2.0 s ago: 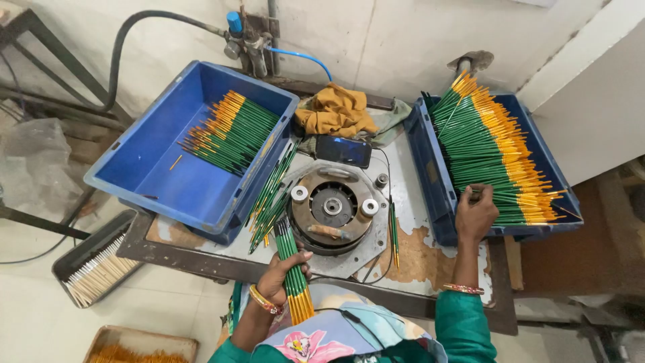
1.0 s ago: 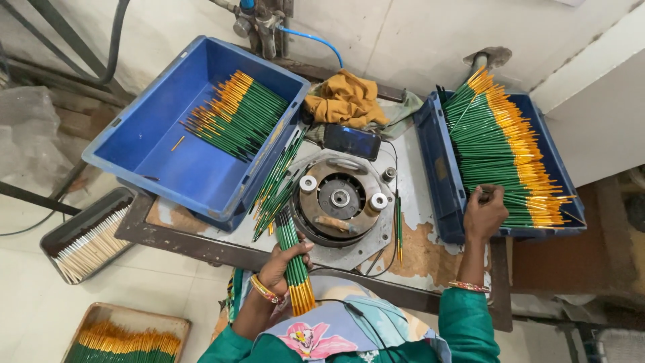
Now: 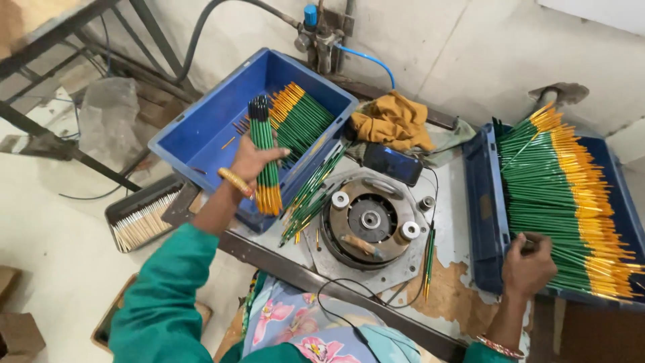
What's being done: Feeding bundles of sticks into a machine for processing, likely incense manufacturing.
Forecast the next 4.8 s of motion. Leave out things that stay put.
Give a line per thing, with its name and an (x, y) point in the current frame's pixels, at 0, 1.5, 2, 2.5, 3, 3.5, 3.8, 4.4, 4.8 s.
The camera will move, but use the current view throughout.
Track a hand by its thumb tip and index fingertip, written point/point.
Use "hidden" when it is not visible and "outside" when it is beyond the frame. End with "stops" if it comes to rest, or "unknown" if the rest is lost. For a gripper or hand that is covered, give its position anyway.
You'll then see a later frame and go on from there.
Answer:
large bundle of green and orange sticks: (264, 156) (260, 143) (269, 162) (234, 148) (306, 281) (316, 276) (307, 261) (301, 275) (309, 271)
small bunch of green and orange sticks: hidden hidden hidden hidden hidden hidden (417, 211) (382, 219) (401, 212)
left hand: (286, 152)/(275, 137) (281, 156)/(278, 129) (283, 160)/(279, 154) (233, 122)/(230, 124) (318, 258)/(326, 243) (331, 263)/(331, 242) (322, 250)/(319, 235) (314, 260)/(310, 242) (323, 264)/(321, 239)
right hand: (523, 238)/(526, 241) (519, 230)/(524, 235) (521, 226)/(526, 228) (517, 222)/(529, 221) (316, 233)/(311, 224) (336, 257)/(345, 247) (432, 209)/(429, 213) (380, 219)/(380, 216) (407, 215)/(401, 213)

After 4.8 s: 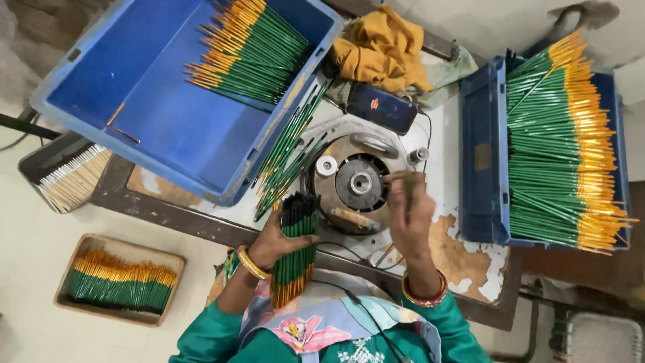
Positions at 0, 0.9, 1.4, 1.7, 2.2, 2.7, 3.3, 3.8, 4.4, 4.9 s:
large bundle of green and orange sticks: (294, 250) (286, 258) (299, 260) (286, 239) (294, 256) (302, 258) (294, 251) (299, 254) (299, 248) (308, 258)
small bunch of green and orange sticks: (401, 178) (371, 189) (341, 226) (414, 199) (375, 190) (390, 200) (430, 202) (382, 191) (416, 199) (388, 194)
left hand: (311, 242)/(304, 208) (296, 235)/(291, 214) (316, 254)/(310, 222) (302, 227)/(294, 206) (308, 235)/(299, 208) (322, 251)/(315, 218) (302, 224)/(300, 215) (314, 236)/(308, 220) (315, 226)/(307, 211) (324, 240)/(300, 198)
right hand: (410, 183)/(401, 179) (367, 189)/(371, 184) (350, 218)/(353, 199) (405, 195)/(407, 193) (377, 199)/(377, 184) (383, 194)/(381, 187) (409, 195)/(416, 191) (379, 196)/(384, 180) (402, 196)/(407, 186) (383, 199)/(389, 199)

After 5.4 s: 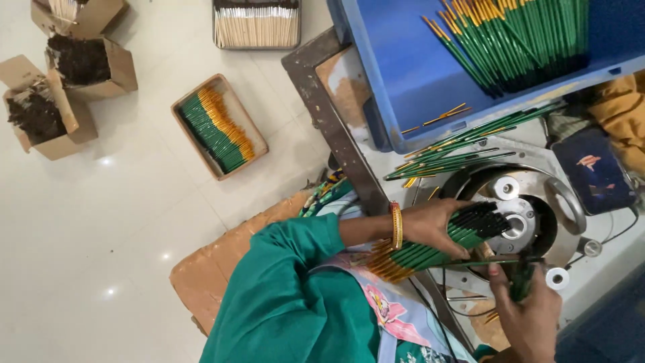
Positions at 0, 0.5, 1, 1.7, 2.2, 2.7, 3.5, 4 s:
large bundle of green and orange sticks: (441, 240) (393, 236) (391, 230) (424, 243) (415, 216) (385, 234) (411, 228) (406, 232)
small bunch of green and orange sticks: (521, 277) (624, 320) (515, 251) (470, 264) (614, 328) (509, 251) (587, 310) (522, 245)
left hand: (463, 259)/(481, 216) (426, 203)/(424, 210) (415, 222)/(420, 205) (435, 257)/(453, 237) (435, 217)/(436, 200) (410, 227)/(415, 208) (441, 218)/(441, 207) (430, 235)/(436, 209)
right hand: (491, 263)/(507, 263) (611, 290)/(605, 284) (512, 252)/(533, 242) (460, 270)/(478, 258) (597, 300)/(597, 297) (508, 253)/(526, 238) (574, 284)/(580, 283) (509, 245)/(521, 234)

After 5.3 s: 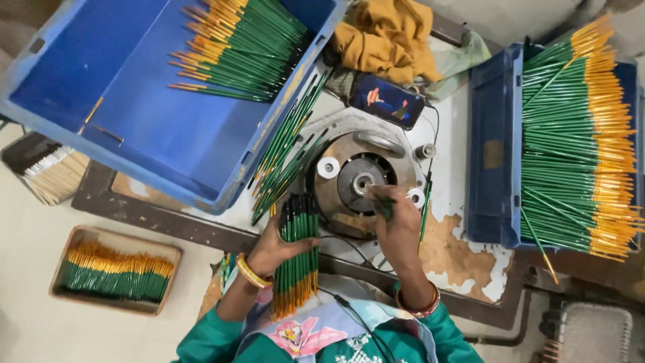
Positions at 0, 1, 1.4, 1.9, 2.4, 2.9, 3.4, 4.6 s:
large bundle of green and orange sticks: (297, 256) (289, 254) (301, 241) (279, 254) (294, 246) (280, 260) (290, 255) (296, 246)
small bunch of green and orange sticks: (385, 208) (372, 185) (335, 232) (365, 184) (341, 222) (368, 190) (359, 223) (332, 235)
left hand: (316, 239)/(305, 205) (306, 239)/(301, 214) (316, 250)/(319, 211) (289, 232)/(285, 214) (314, 240)/(311, 206) (294, 233)/(291, 214) (307, 246)/(306, 218) (316, 246)/(317, 215)
right hand: (378, 199)/(379, 187) (368, 191)/(370, 172) (332, 235)/(339, 221) (367, 192)/(369, 172) (337, 219)/(344, 200) (369, 197)/(372, 174) (340, 215)/(346, 203) (325, 237)/(333, 221)

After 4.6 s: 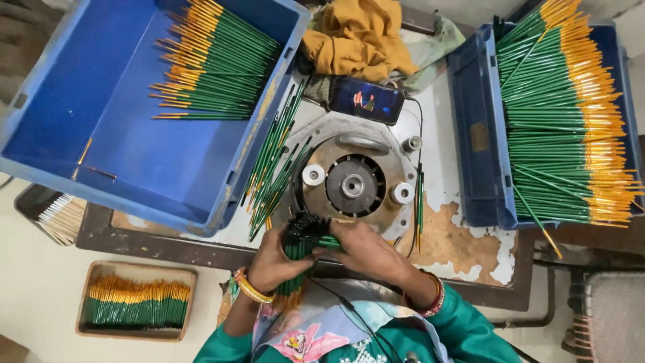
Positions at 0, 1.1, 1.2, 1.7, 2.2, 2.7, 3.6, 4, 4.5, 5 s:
large bundle of green and orange sticks: (296, 257) (302, 251) (293, 258) (286, 269) (301, 255) (287, 258) (294, 258) (289, 256) (306, 263) (317, 269)
small bunch of green and orange sticks: (330, 242) (336, 240) (372, 218) (361, 195) (334, 247) (363, 188) (368, 193) (361, 187) (369, 226) (371, 224)
left hand: (315, 255)/(313, 224) (319, 256)/(317, 223) (312, 247)/(307, 221) (295, 245)/(291, 229) (321, 257)/(320, 228) (293, 244)/(287, 225) (307, 239)/(302, 225) (306, 248)/(298, 227) (320, 254)/(316, 232) (334, 267)/(332, 239)
right hand: (323, 245)/(330, 228) (333, 242)/(335, 225) (359, 224)/(358, 209) (361, 197)/(364, 177) (332, 251)/(335, 237) (364, 197)/(366, 174) (373, 199)/(379, 177) (360, 195)/(361, 177) (347, 236)/(351, 229) (348, 233)/(347, 217)

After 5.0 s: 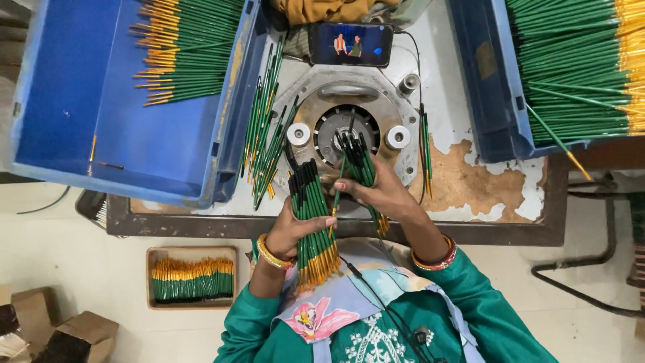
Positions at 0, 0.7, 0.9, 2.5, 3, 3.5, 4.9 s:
large bundle of green and orange sticks: (313, 224) (285, 212) (286, 211) hidden hidden (265, 198) (269, 201)
small bunch of green and orange sticks: (363, 173) (451, 145) (443, 143) outside hidden hidden hidden
left hand: (330, 220)/(326, 194) (264, 174)/(279, 181) (291, 195)/(284, 182) unknown
right hand: (339, 185)/(339, 170) (443, 148)/(456, 139) (438, 148)/(444, 139) outside outside (538, 84)/(562, 52) (535, 74)/(525, 61)

